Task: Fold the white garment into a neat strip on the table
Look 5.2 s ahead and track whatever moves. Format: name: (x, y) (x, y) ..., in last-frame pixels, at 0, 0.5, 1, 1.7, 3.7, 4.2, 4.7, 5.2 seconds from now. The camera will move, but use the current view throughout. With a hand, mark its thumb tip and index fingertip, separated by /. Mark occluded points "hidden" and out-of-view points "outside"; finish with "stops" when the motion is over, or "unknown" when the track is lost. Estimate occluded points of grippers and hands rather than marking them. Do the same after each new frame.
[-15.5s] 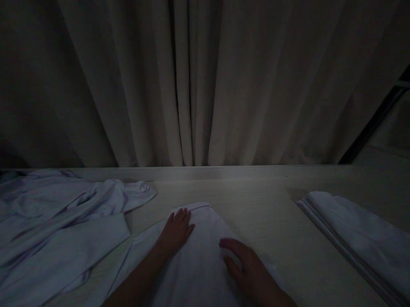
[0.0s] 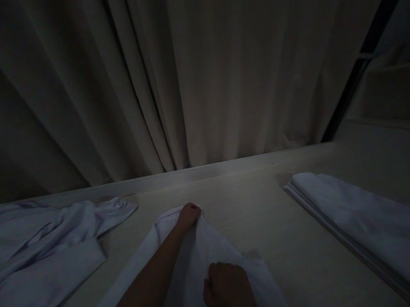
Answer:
white garment: (199, 269) (199, 272) (186, 272) (177, 278) (196, 282) (198, 279) (196, 273) (198, 275)
left hand: (201, 207)/(198, 210) (200, 211)/(202, 209) (165, 220)/(159, 228) (162, 252)/(163, 247) (202, 227)/(202, 214) (200, 219)/(204, 210) (198, 216)/(204, 214) (209, 227)/(205, 210)

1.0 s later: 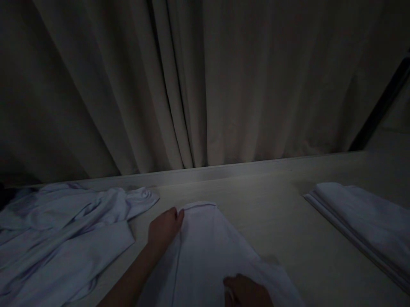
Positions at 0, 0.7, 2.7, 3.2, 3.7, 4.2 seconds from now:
white garment: (205, 263) (196, 267) (212, 274) (215, 271) (213, 266) (216, 267)
left hand: (187, 212)/(181, 219) (183, 241)/(183, 237) (219, 223)/(219, 211) (217, 215)/(221, 207) (215, 212)/(220, 211) (226, 224)/(221, 208)

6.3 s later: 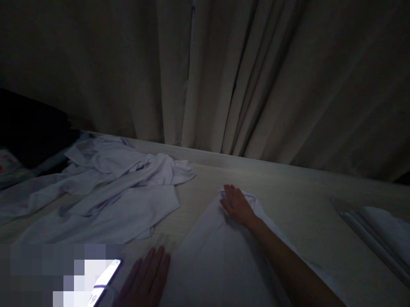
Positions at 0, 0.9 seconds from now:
white garment: (231, 260) (237, 250)
right hand: (225, 201)/(228, 188) (253, 201)/(254, 190)

